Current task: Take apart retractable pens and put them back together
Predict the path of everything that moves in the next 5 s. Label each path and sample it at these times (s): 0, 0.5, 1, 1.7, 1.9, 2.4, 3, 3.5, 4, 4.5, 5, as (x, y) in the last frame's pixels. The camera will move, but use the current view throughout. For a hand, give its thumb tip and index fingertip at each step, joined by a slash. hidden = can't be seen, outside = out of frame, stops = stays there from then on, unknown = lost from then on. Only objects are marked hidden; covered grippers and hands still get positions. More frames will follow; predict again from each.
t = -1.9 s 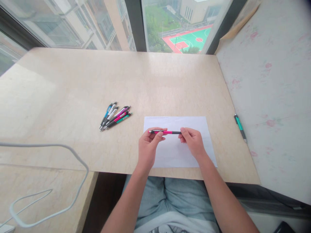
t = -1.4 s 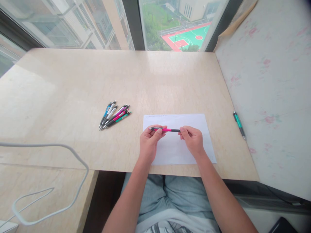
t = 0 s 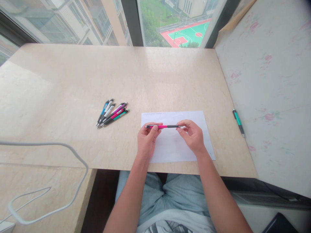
black pen grip with tip: (175, 126) (175, 128) (174, 129) (176, 128) (176, 127) (178, 127) (188, 123) (202, 119) (191, 116) stops
thin ink refill: hidden hidden hidden hidden hidden hidden (175, 126) (175, 122) (171, 118) (173, 120) (174, 120)
left hand: (157, 126)/(157, 126) (158, 127)/(158, 126) (158, 127)/(158, 127) (161, 126)/(158, 127) (159, 125)/(160, 127) (162, 131)/(160, 129) (161, 130)/(162, 127) (159, 128)/(159, 126) (157, 127)/(157, 125) (160, 128)/(159, 126) (160, 128)/(159, 126)
right hand: (179, 129)/(178, 126) (179, 127)/(177, 127) (178, 126)/(176, 131) (180, 127)/(181, 124) (179, 129)/(180, 126) (181, 128)/(181, 125) (192, 125)/(194, 121) (204, 121)/(207, 118) (194, 119)/(192, 119) (191, 121)/(192, 117) (191, 121)/(192, 117)

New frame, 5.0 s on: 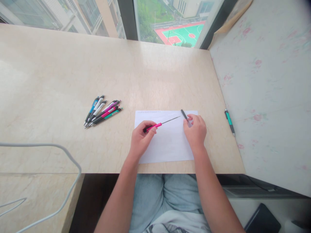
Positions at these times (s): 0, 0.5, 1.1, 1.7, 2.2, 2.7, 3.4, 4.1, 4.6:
pink pen barrel: (153, 127) (158, 131) (155, 137) (155, 136) (156, 137) (155, 133) (155, 130) (157, 132) (154, 127)
thin ink refill: (170, 120) (174, 126) (170, 133) (168, 132) (168, 134) (188, 130) (179, 118) stops
left hand: (156, 128)/(155, 126) (160, 132)/(162, 131) (163, 136)/(166, 134) (162, 135)/(164, 134) (163, 136)/(165, 134) (161, 132)/(162, 131) (159, 132)/(162, 127) (160, 133)/(161, 133) (156, 131)/(150, 122)
right hand: (187, 121)/(187, 117) (181, 124)/(180, 123) (170, 135)/(170, 134) (184, 118)/(183, 118) (174, 135)/(171, 133) (194, 132)/(192, 133) (186, 127)/(184, 123) (169, 128)/(167, 126) (162, 129)/(159, 130)

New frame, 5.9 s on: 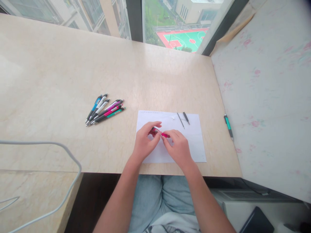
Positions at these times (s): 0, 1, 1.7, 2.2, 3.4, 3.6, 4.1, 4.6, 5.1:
pink pen barrel: (161, 133) (168, 120) stops
left hand: (159, 133)/(162, 124) (159, 132)/(160, 135) (168, 147)/(167, 152) stops
right hand: (163, 137)/(161, 136) (164, 142)/(165, 150) (181, 145)/(180, 153) (174, 145)/(175, 152) stops

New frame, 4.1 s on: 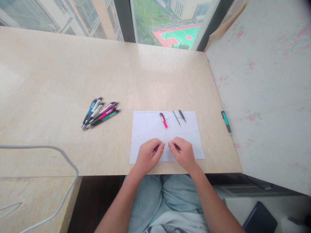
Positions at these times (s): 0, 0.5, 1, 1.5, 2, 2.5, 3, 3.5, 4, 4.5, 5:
pink pen barrel: (163, 120) (163, 120) (163, 120) (163, 120) (163, 120) (163, 120) (163, 121) (157, 127) (151, 126) stops
left hand: (163, 146)/(162, 151) (164, 145)/(162, 151) (164, 145)/(163, 151) (164, 145)/(163, 151) (164, 145)/(163, 151) (165, 145)/(166, 147) (161, 137)/(163, 130) (160, 129)/(154, 116) (155, 126)/(147, 118) stops
right hand: (171, 143)/(172, 150) (170, 143)/(171, 150) (170, 143)/(171, 150) (170, 143)/(171, 150) (170, 143)/(171, 150) (169, 129)/(171, 126) (168, 129)/(168, 129) (163, 136)/(163, 135) (170, 126)/(169, 121) (168, 120)/(167, 120) (167, 123)/(164, 124)

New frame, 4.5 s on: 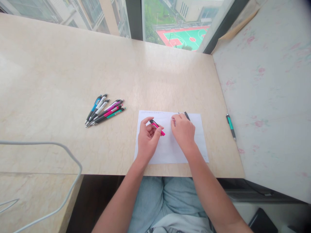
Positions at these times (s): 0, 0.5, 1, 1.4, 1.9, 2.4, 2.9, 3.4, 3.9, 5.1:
pink pen barrel: (157, 127) (156, 127) (159, 129) (158, 129) (155, 129) (158, 131) (159, 131) (164, 134) (164, 135) (162, 131)
small white plastic click piece: (172, 119) (170, 122) (168, 132) (171, 131) (171, 130) (171, 132) (171, 132) (173, 134) (173, 134) hidden
left hand: (161, 128)/(154, 120) (160, 127)/(152, 119) (161, 128)/(157, 123) (159, 130)/(154, 126) (157, 130)/(152, 129) (161, 133)/(155, 131) (162, 134)/(156, 132) (168, 137)/(165, 135) (168, 138)/(165, 135) (166, 133)/(163, 133)
right hand: (174, 121)/(173, 121) (173, 124)/(170, 125) (169, 133)/(168, 133) (173, 133)/(171, 132) (174, 133)/(172, 132) (174, 133)/(172, 133) (173, 134)/(171, 134) (176, 135)/(172, 135) (178, 135)/(173, 135) (186, 128)/(187, 127)

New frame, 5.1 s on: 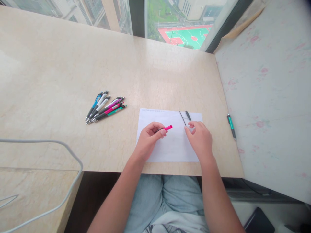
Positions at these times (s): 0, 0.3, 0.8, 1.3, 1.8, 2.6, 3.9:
thin ink refill: (184, 119) (178, 124) (174, 128) (177, 131) (191, 125) (198, 125) (181, 130)
right hand: (187, 127)/(188, 126) (186, 129)/(184, 131) (182, 134)/(181, 137) (183, 134)/(181, 134) (203, 122)/(202, 124) (211, 123)/(210, 124) (188, 130)/(188, 129)

